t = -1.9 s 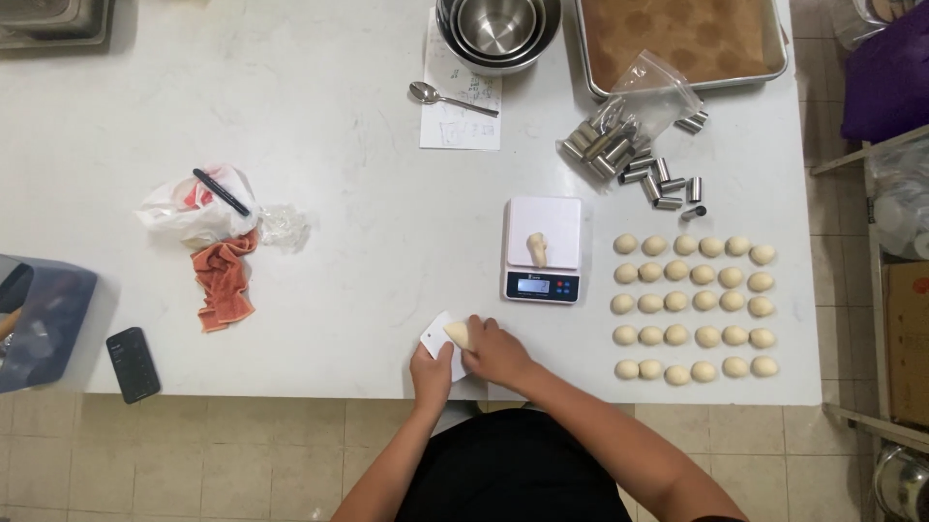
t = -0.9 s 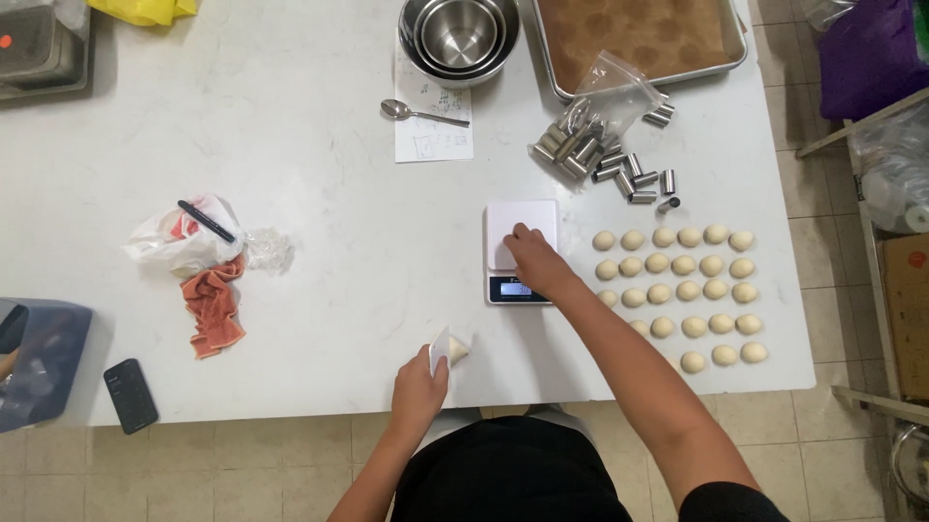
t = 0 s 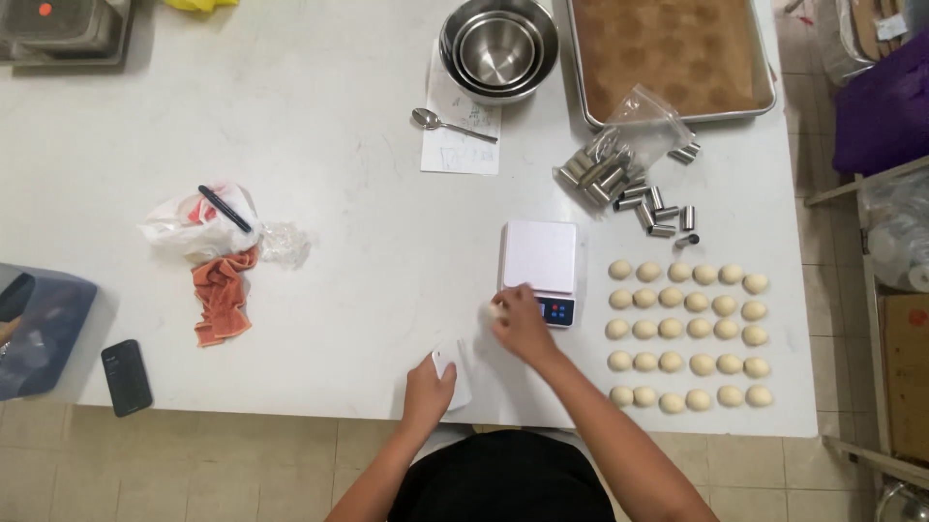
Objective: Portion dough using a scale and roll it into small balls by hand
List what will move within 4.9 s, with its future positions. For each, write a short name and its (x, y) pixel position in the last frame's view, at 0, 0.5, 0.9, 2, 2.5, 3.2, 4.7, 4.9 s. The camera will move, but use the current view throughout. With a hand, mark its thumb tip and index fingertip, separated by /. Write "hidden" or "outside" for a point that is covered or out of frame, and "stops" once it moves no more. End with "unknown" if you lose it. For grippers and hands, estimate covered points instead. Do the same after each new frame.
white plastic dough scraper: (453, 374) (457, 363) (459, 353) (524, 277) (447, 356) (427, 368) (444, 357) (451, 353)
wedge-shaped dough piece: (498, 309) (537, 269) (537, 269) (545, 278) (531, 306) (512, 345) stops
left hand: (452, 356)/(446, 352) (450, 351)/(448, 348) (463, 339)/(454, 334) (535, 263)/(524, 247) (448, 343)/(440, 339) (422, 355)/(422, 354) (452, 364)/(448, 361) (455, 362)/(449, 355)
right hand: (499, 320)/(495, 299) (464, 341)/(449, 332) (490, 337)/(488, 331) (560, 282)/(561, 280) (493, 339)/(490, 335) (530, 274)/(527, 249) (489, 311)/(478, 298) (472, 366)/(461, 357)

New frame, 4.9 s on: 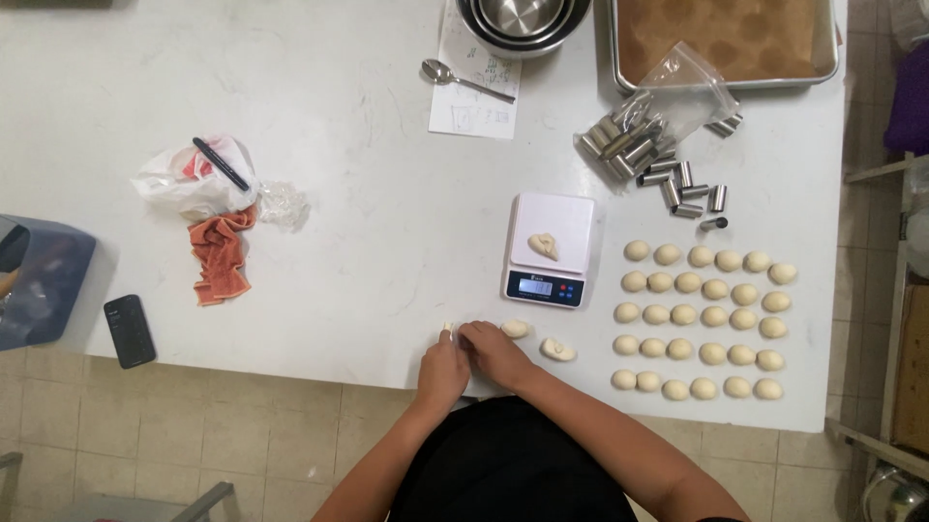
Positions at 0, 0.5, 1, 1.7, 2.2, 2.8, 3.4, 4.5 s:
white plastic dough scraper: (451, 336) (423, 326) (448, 338) (424, 318) stops
small dough portion: (543, 245) (543, 245) (543, 245) (543, 245) (543, 245) (547, 248) (577, 318) (615, 468)
left hand: (454, 349)/(448, 340) (428, 324)/(415, 315) (457, 357)/(454, 348) (429, 312)/(399, 300) (523, 253)/(529, 237) (534, 266)/(547, 255) (640, 309)/(618, 310) outside
right hand: (472, 353)/(460, 343) (509, 299)/(506, 292) (476, 342)/(471, 333) (553, 252)/(551, 246) (604, 264)/(602, 245) (598, 263)/(596, 251) (668, 262)/(588, 240) (820, 479)/(598, 392)

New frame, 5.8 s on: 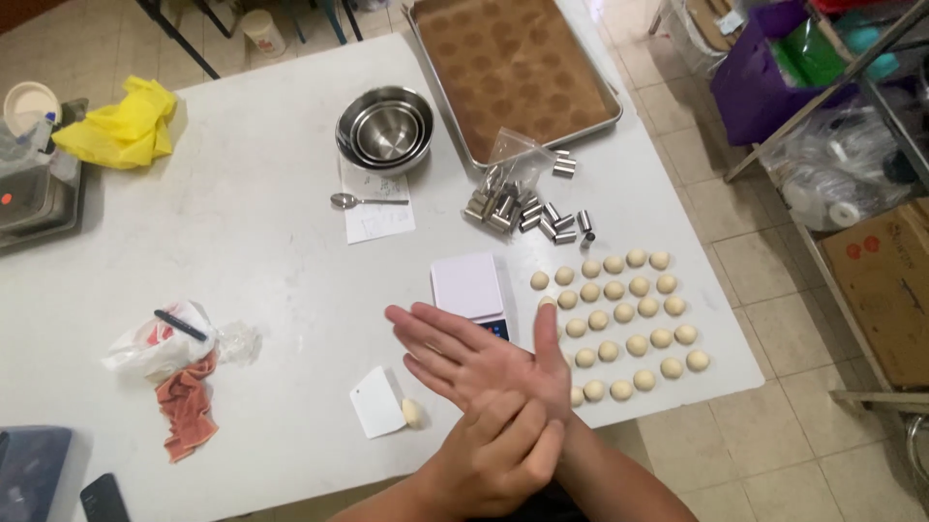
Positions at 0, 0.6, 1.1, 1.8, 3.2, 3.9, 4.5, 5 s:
small dough portion: (511, 413) (524, 389) (549, 376) (518, 276) (525, 290) stops
round dough ball: (636, 258) (636, 258) (636, 258) (636, 258) (530, 404) (500, 386) (507, 379) (517, 386)
left hand: (538, 425)/(535, 421) (547, 409)/(553, 400) (569, 384)/(565, 346) (523, 296)/(524, 283) (546, 432)/(563, 410) (539, 365)/(488, 360) (531, 401)/(524, 389) (554, 411)/(553, 402)
right hand: (542, 301)/(412, 312) (573, 297)/(436, 303) (578, 301)/(483, 305) (629, 285)/(632, 276) (576, 299)/(463, 299) (579, 318)/(450, 312) (560, 312)/(436, 316) (594, 311)/(463, 306)

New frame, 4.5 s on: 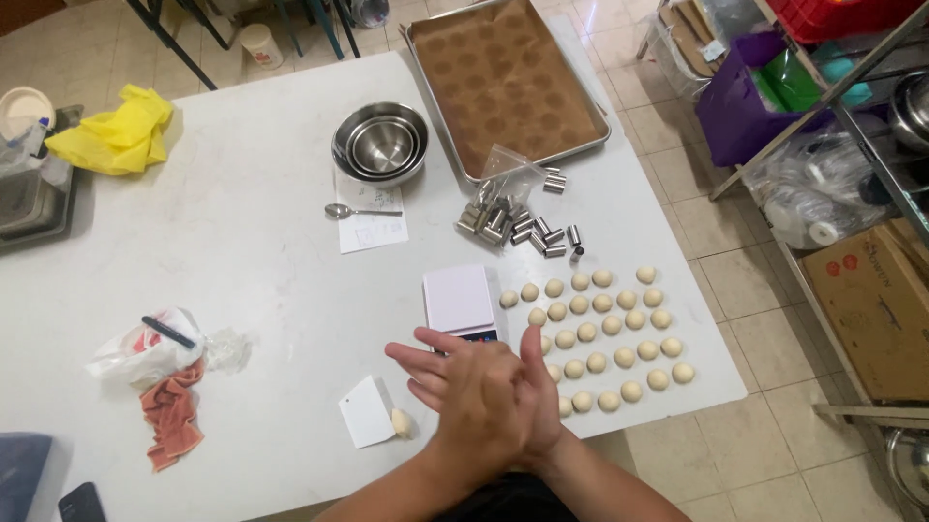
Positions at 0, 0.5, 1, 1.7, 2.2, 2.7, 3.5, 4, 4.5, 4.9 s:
round dough ball: (496, 391) (511, 396) (543, 419) (549, 437) (517, 418) (519, 429) (539, 451) (536, 425) (570, 389) (659, 357)
left hand: (520, 413)/(514, 401) (541, 420)/(540, 411) (575, 438)/(568, 430) (569, 457)/(580, 433) (538, 421)/(536, 410) (530, 441)/(530, 439) (556, 448)/(556, 446) (558, 420)/(554, 422) (584, 387)/(598, 366) (665, 384)/(669, 341)
right hand: (546, 322)/(427, 326) (579, 321)/(453, 316) (608, 319)/(479, 309) (592, 336)/(471, 325) (600, 342)/(475, 320) (593, 341)/(466, 316) (590, 342)/(459, 319) (579, 339)/(454, 325) (638, 314)/(520, 298) (718, 297)/(624, 272)

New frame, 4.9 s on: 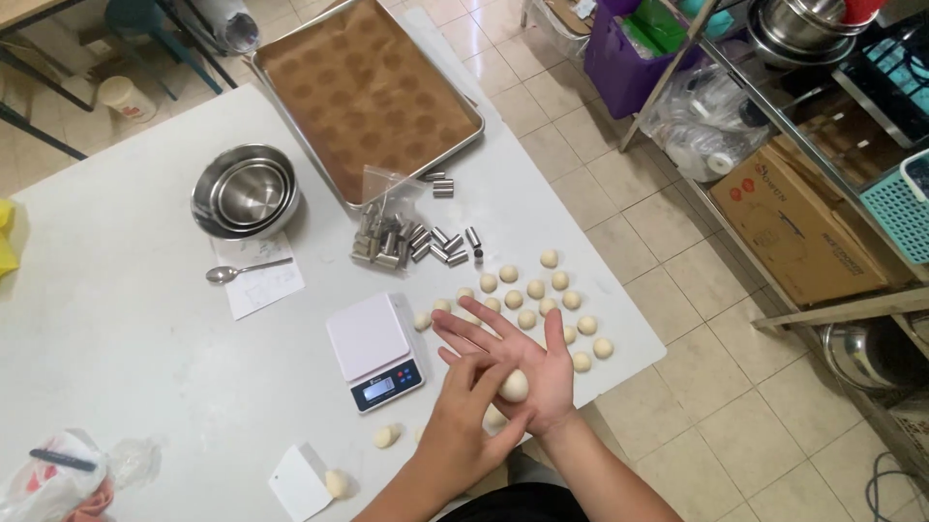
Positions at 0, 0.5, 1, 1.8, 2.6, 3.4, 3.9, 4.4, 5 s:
wedge-shaped dough piece: (386, 435) (386, 435) (386, 435) (367, 445) (359, 511) outside outside (324, 517) (305, 519)
round dough ball: (512, 384) (510, 265) (525, 269) stops
left hand: (524, 411)/(516, 367) (523, 272)/(521, 260) (333, 419)/(313, 426) (353, 446)/(345, 437) outside/(368, 517) outside outside outside outside
right hand: (559, 305)/(462, 303) (639, 341)/(585, 329) (449, 426)/(446, 409) (349, 403)/(318, 409) (308, 446)/(208, 472) (274, 494)/outside (282, 481)/outside (290, 481)/outside (285, 450)/(152, 512)

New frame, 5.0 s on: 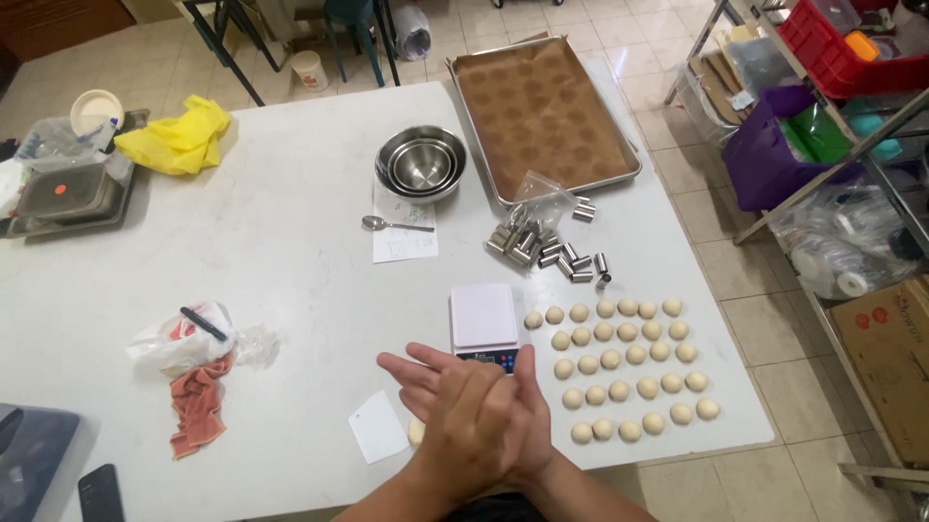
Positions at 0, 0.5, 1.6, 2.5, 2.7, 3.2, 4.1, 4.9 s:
elongated dough piece: hidden hidden hidden hidden hidden hidden (534, 413) (523, 394)
wedge-shaped dough piece: (486, 412) (492, 404) (522, 429) (629, 393) (630, 396) (580, 390) (547, 331) (550, 323)
left hand: (522, 435)/(520, 427) (514, 412)/(516, 410) (547, 440)/(549, 419) (603, 417)/(613, 391) (639, 421)/(648, 413) (594, 403)/(580, 390) (548, 346)/(552, 331) (522, 370)/(521, 375)
right hand: (529, 334)/(412, 343) (554, 326)/(431, 326) (557, 328)/(437, 333) (641, 324)/(542, 322) (637, 320)/(525, 333) (593, 329)/(478, 334) (637, 393)/(599, 397) (553, 331)/(482, 337)

